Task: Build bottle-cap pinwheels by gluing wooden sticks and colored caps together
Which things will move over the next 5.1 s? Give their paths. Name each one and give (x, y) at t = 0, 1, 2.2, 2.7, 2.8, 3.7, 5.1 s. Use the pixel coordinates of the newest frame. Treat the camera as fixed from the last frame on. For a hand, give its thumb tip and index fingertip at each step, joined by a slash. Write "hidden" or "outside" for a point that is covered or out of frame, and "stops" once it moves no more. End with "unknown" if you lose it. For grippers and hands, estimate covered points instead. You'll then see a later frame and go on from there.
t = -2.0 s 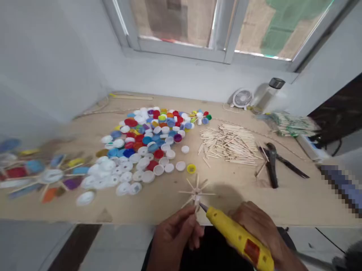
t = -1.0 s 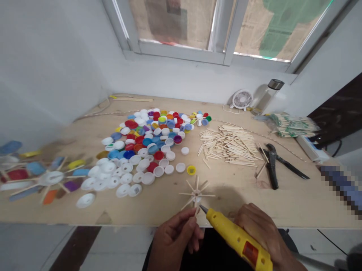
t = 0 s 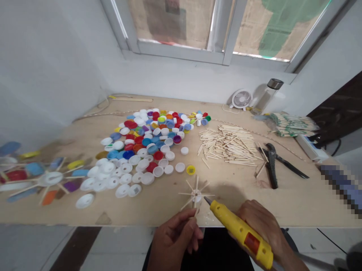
yellow hot glue gun: (239, 230) (236, 234) (284, 175) (282, 177) stops
wooden stick: (196, 214) (196, 213) hidden (202, 213) (204, 214) (193, 205) (195, 212)
right hand: (235, 225)/(239, 233) (238, 231)/(232, 232) (288, 182)/(281, 173) (275, 205)/(270, 194) (250, 216)/(244, 209) (212, 206)/(211, 212) (208, 196)/(205, 201)

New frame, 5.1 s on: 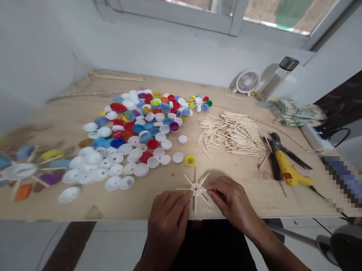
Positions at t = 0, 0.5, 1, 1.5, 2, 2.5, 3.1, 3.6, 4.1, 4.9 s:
yellow hot glue gun: (288, 170) (288, 170) (288, 170) (288, 170) (288, 170) (285, 168) (285, 168) (275, 191) (230, 207) (227, 204)
left hand: (185, 204)/(194, 195) (185, 204)/(195, 194) (190, 207)/(197, 191) (197, 207)/(200, 190) (190, 211)/(198, 194) (182, 208)/(186, 205) (182, 206)/(188, 200) (182, 200)/(188, 195) stops
right hand: (209, 190)/(206, 194) (208, 190)/(206, 196) (209, 190)/(206, 194) (210, 189)/(206, 194) (232, 189)/(226, 187) (298, 183)/(295, 170) (291, 180)/(287, 167) (269, 200)/(266, 188) (229, 214)/(235, 216) (226, 209)/(233, 212)

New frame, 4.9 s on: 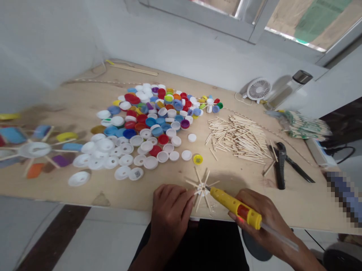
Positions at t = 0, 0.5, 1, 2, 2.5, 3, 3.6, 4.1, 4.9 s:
yellow hot glue gun: (234, 206) (233, 206) (235, 210) (230, 210) (228, 208) (230, 204) (235, 211) (228, 205) (268, 204)
right hand: (233, 211)/(239, 215) (232, 211)/(238, 215) (234, 215)/(240, 220) (229, 217)/(235, 219) (227, 215)/(235, 217) (229, 211)/(235, 213) (233, 218)/(241, 222) (227, 212)/(234, 216) (254, 207)/(254, 206)

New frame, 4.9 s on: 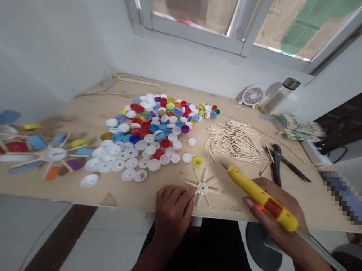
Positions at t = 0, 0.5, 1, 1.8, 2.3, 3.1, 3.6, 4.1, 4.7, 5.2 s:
yellow hot glue gun: (259, 196) (251, 211) (268, 192) (284, 175) (287, 179) stops
white bottle cap with printed code: (140, 175) (140, 175) (140, 175) (140, 175) (140, 175) (140, 175) (140, 175) (139, 176) (194, 190) (195, 189)
left hand: (190, 196)/(196, 193) (190, 196)/(195, 193) (190, 197)/(195, 194) (190, 197)/(195, 194) (183, 197)/(189, 195) (183, 197)/(189, 194) (163, 199)/(169, 195) (137, 183)/(141, 183) (191, 198)/(198, 199) (193, 195)/(200, 195)
right hand: (247, 200)/(247, 199) (245, 217)/(243, 210) unknown

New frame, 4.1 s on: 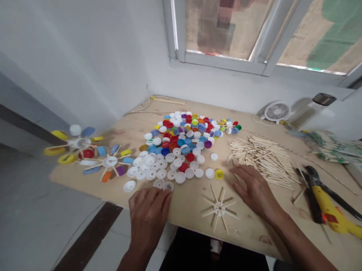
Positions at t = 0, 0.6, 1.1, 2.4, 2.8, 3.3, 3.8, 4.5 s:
white cap hub with wooden spokes: (219, 209) (219, 209) (219, 209) (216, 211) (216, 211) (218, 212) (214, 222) (209, 226)
white bottle cap with printed code: (168, 187) (218, 208) (219, 207) (218, 210) (218, 210) (225, 214) (221, 225) (214, 230)
left hand: (169, 194)/(171, 194) (217, 216)/(224, 219) (218, 214)/(225, 215) (209, 216)/(213, 215) (210, 216)/(214, 215) (202, 212)/(201, 204) (221, 225)/(218, 209) (212, 225)/(212, 214)
right hand: (232, 180)/(228, 173) (251, 222)/(245, 211) (247, 222)/(242, 211) (220, 213)/(219, 210) (221, 214)/(220, 213) (230, 222)/(227, 208) (232, 236)/(226, 218) (222, 243)/(218, 226)

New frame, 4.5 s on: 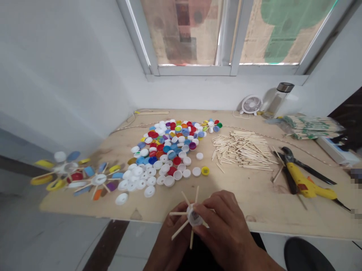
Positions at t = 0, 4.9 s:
white cap hub with wooden spokes: (193, 215) (169, 200)
white bottle cap with printed code: (196, 217) (168, 198)
left hand: (194, 213)/(195, 204) (152, 222)/(153, 211)
right hand: (197, 223)/(192, 211) (200, 195)/(194, 184)

